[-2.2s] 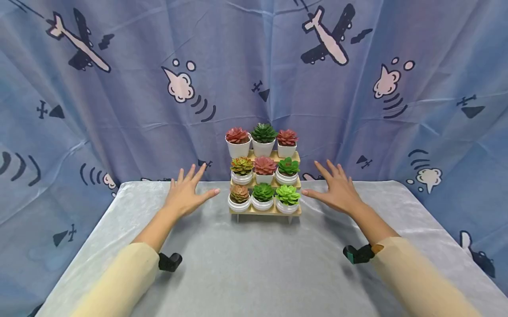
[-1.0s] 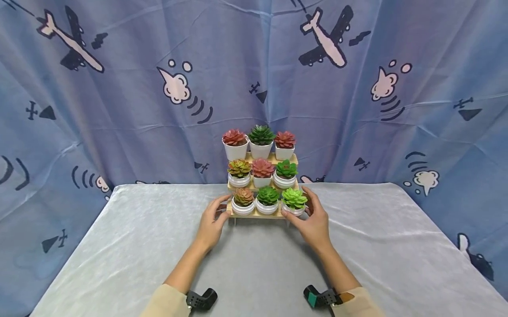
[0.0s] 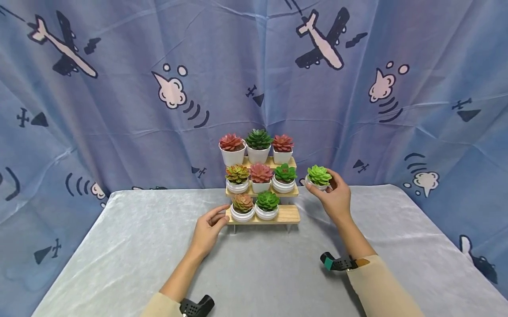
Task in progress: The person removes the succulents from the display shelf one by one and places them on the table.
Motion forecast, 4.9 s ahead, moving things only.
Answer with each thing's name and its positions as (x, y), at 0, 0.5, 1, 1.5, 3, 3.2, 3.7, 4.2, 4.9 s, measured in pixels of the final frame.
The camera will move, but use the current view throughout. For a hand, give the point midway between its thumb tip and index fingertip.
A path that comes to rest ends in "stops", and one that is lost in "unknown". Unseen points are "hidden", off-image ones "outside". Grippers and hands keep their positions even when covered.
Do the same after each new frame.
dark green succulent in round white pot: (268, 205) (268, 205) (268, 205) (268, 205) (268, 205) (268, 205) (268, 205) (268, 209) (279, 204)
right hand: (323, 177) (323, 182) (322, 186) (323, 186) (298, 187) (290, 193) (278, 201) (271, 208) (283, 200)

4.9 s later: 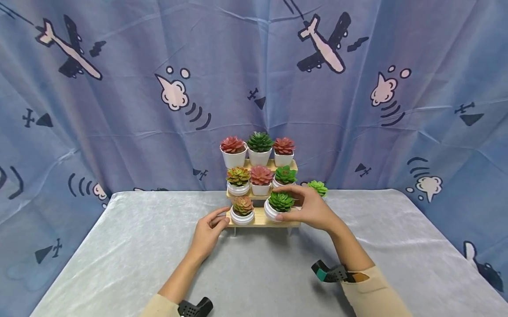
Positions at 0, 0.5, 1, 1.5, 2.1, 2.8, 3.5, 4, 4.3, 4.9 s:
dark green succulent in round white pot: (279, 206) (315, 182) (337, 172) (346, 175) (345, 184) (336, 193) stops
right hand: (283, 203) (319, 180) (343, 166) (350, 170) (350, 178) (343, 188) (347, 178) (338, 162) (324, 163) (285, 182)

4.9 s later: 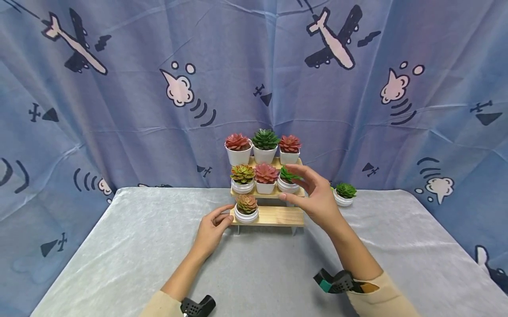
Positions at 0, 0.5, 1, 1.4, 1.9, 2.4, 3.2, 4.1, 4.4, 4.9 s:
orange-brown succulent in round white pot: (246, 208) (246, 208) (246, 208) (247, 209) (249, 203) (280, 177) (349, 156) (373, 180) (369, 192) (365, 196)
right hand: (291, 180) (264, 200) (252, 209) (251, 210) (256, 205) (287, 180) (355, 157) (378, 177) (375, 188) (370, 193)

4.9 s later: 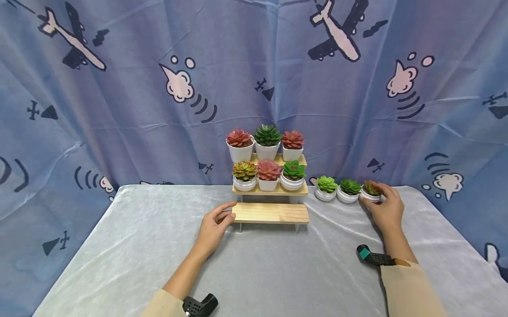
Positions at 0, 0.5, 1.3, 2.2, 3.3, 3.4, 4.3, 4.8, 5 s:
green broad-leaf succulent in round white pot: (292, 175) (292, 175) (292, 175) (292, 175) (291, 177) (291, 177) (321, 185) (334, 200) (334, 203)
right hand: (376, 190) (375, 188) (366, 164) (315, 162) (291, 176) (291, 176) (322, 183) (337, 197) (337, 200)

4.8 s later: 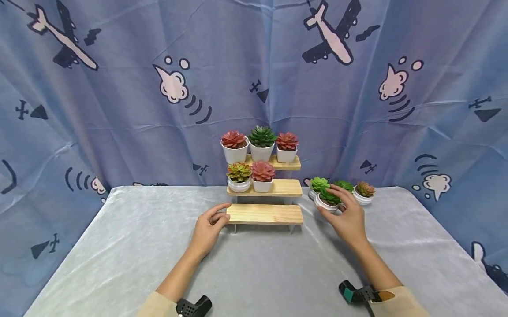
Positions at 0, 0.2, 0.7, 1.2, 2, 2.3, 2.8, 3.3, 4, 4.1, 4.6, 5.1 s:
pink succulent in square white pot: (262, 176) (262, 176) (262, 176) (262, 176) (262, 176) (262, 176) (262, 176) (262, 176) (263, 178) (264, 178) (286, 184) (325, 186)
right hand: (330, 198) (330, 200) (328, 204) (328, 204) (324, 192) (301, 177) (274, 168) (263, 176) (266, 177) (267, 177) (288, 183) (327, 186)

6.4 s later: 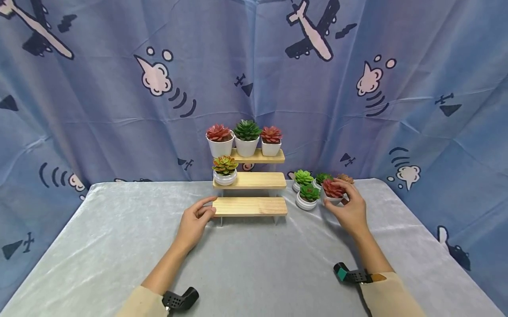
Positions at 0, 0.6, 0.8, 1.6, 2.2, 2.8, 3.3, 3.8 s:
yellow-green succulent in round white pot: (225, 170) (225, 170) (225, 170) (225, 170) (225, 170) (225, 170) (224, 171) (240, 165)
right hand: (336, 192) (333, 197) (333, 198) (322, 182) (261, 172) (226, 170) (226, 169) (243, 163)

